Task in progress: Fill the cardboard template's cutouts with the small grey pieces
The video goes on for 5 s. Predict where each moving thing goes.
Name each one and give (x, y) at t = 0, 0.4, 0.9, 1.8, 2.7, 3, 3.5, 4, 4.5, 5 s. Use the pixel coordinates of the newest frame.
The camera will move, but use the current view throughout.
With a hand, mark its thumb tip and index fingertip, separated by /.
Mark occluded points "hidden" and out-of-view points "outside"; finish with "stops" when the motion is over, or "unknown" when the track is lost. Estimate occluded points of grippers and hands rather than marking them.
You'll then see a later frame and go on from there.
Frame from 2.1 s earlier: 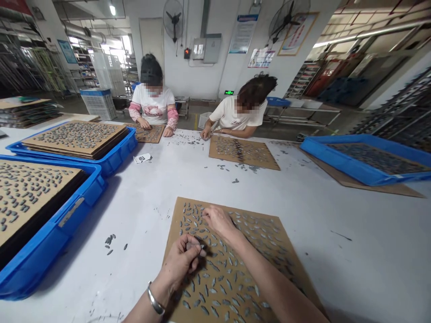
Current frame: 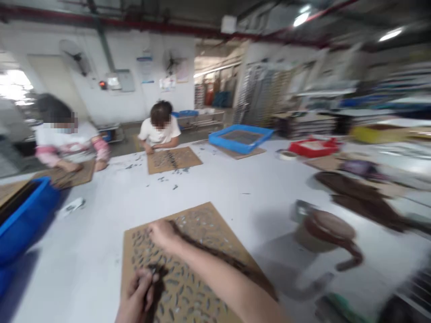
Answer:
handful of small grey pieces: (151, 272) (147, 284) (145, 287) (141, 290) (148, 294) (156, 299) (161, 304) (124, 284) (153, 296) (147, 290)
small grey piece: hidden hidden hidden hidden (158, 286) (167, 291) (171, 299) (186, 255) hidden hidden
small grey piece: hidden hidden hidden hidden hidden hidden hidden hidden (160, 285) (169, 249)
left hand: (154, 268)/(151, 274) (149, 278)/(149, 286) (147, 279)/(148, 287) (143, 279)/(146, 286) (152, 283)/(153, 289) (163, 289)/(163, 298) (171, 298)/(169, 305) (123, 285)/(117, 279) (159, 290)/(163, 296) (151, 280)/(153, 292)
right hand: (152, 235)/(149, 236) (162, 236)/(160, 238) (160, 255)/(159, 262) (149, 243)/(150, 244) (164, 284)/(162, 291) (169, 290)/(170, 297) (174, 299)/(175, 305) (186, 256)/(186, 259) (162, 286)/(163, 293) (170, 249)/(170, 251)

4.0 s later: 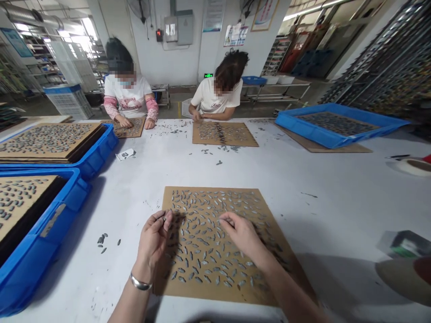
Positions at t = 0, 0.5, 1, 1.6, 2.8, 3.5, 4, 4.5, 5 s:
handful of small grey pieces: (165, 218) (190, 236) (184, 230) (184, 231) (189, 237) (193, 238) (194, 239) (191, 234) (188, 232)
small grey piece: hidden (196, 231) (202, 208) (200, 210) hidden hidden hidden hidden hidden
small grey piece: hidden hidden hidden hidden hidden (204, 236) (200, 238) (208, 221) (205, 200)
left hand: (164, 219)/(161, 213) (198, 235)/(197, 240) (190, 225)/(188, 233) (192, 226)/(190, 235) (192, 226)/(191, 237) (199, 233)/(196, 236) (199, 232)/(198, 243) (194, 227)/(193, 236) (191, 225)/(191, 236)
right hand: (222, 220)/(220, 223) (198, 233)/(197, 238) (203, 209)/(202, 210) (201, 210)/(200, 212) (206, 205)/(204, 208) (206, 238)/(200, 236) (206, 238)/(201, 240) (209, 219)/(207, 224) (206, 198)/(206, 202)

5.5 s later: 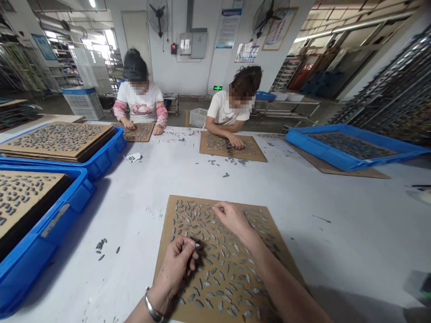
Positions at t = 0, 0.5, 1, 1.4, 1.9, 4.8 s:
handful of small grey pieces: (192, 246) (197, 248) (194, 248) (192, 246) (178, 239) hidden
left hand: (196, 238)/(194, 249) (201, 243)/(200, 252) (200, 242)/(199, 252) (198, 240)/(197, 249) (181, 227)/(180, 235) (117, 285)/(117, 290)
right hand: (214, 208)/(213, 213) (209, 240)/(205, 242) (214, 210)/(211, 211) (216, 207)/(213, 207) (234, 209)/(231, 213) (228, 187)/(224, 185)

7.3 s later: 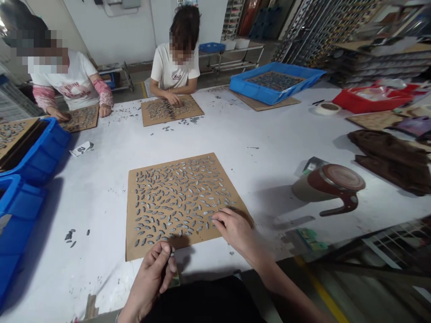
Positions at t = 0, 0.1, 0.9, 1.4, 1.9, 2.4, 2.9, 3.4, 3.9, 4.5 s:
handful of small grey pieces: (169, 252) (170, 255) (179, 256) (185, 251) (180, 252) (183, 253) (196, 249) (194, 251) (188, 251) (182, 245)
left hand: (171, 243)/(171, 255) (171, 246)/(171, 256) (186, 253)/(185, 259) (188, 247)/(190, 248) (184, 248)/(184, 247) (185, 247)/(186, 247) (195, 240)/(203, 234) (197, 248)/(203, 239) (195, 250)/(200, 246) (185, 240)/(191, 239)
right hand: (216, 219)/(212, 222) (216, 218)/(213, 223) (203, 248)/(197, 247) (210, 238)/(206, 240) (228, 215)/(223, 218) (241, 222)/(237, 224) (199, 254)/(192, 257) (227, 238)/(221, 237) (236, 222)/(231, 223) (242, 215)/(237, 215)

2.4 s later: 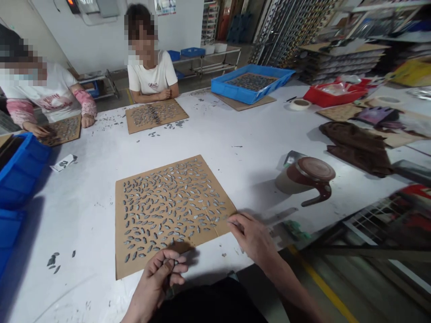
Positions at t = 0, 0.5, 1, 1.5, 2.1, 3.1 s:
handful of small grey pieces: (174, 264) (187, 258) (185, 261) (179, 262) (173, 256) (157, 251)
left hand: (175, 258)/(178, 257) (185, 249)/(194, 242) (187, 258)/(195, 246) (186, 260)/(192, 253) (175, 251)/(182, 248) (154, 246)/(158, 243)
right hand: (231, 223)/(227, 226) (192, 262)/(185, 267) (218, 241)/(212, 242) (227, 224)/(222, 225) (232, 216)/(227, 217) (227, 221)/(220, 224)

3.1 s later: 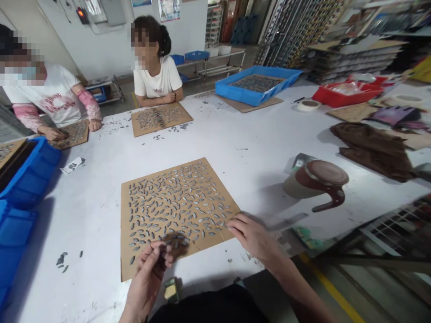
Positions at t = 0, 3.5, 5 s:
handful of small grey pieces: (162, 254) hidden (213, 260)
left hand: (159, 248)/(163, 246) (99, 223)/(100, 224) (215, 242)/(219, 250)
right hand: (232, 225)/(226, 228) (168, 133)/(171, 133) (238, 218)/(234, 220)

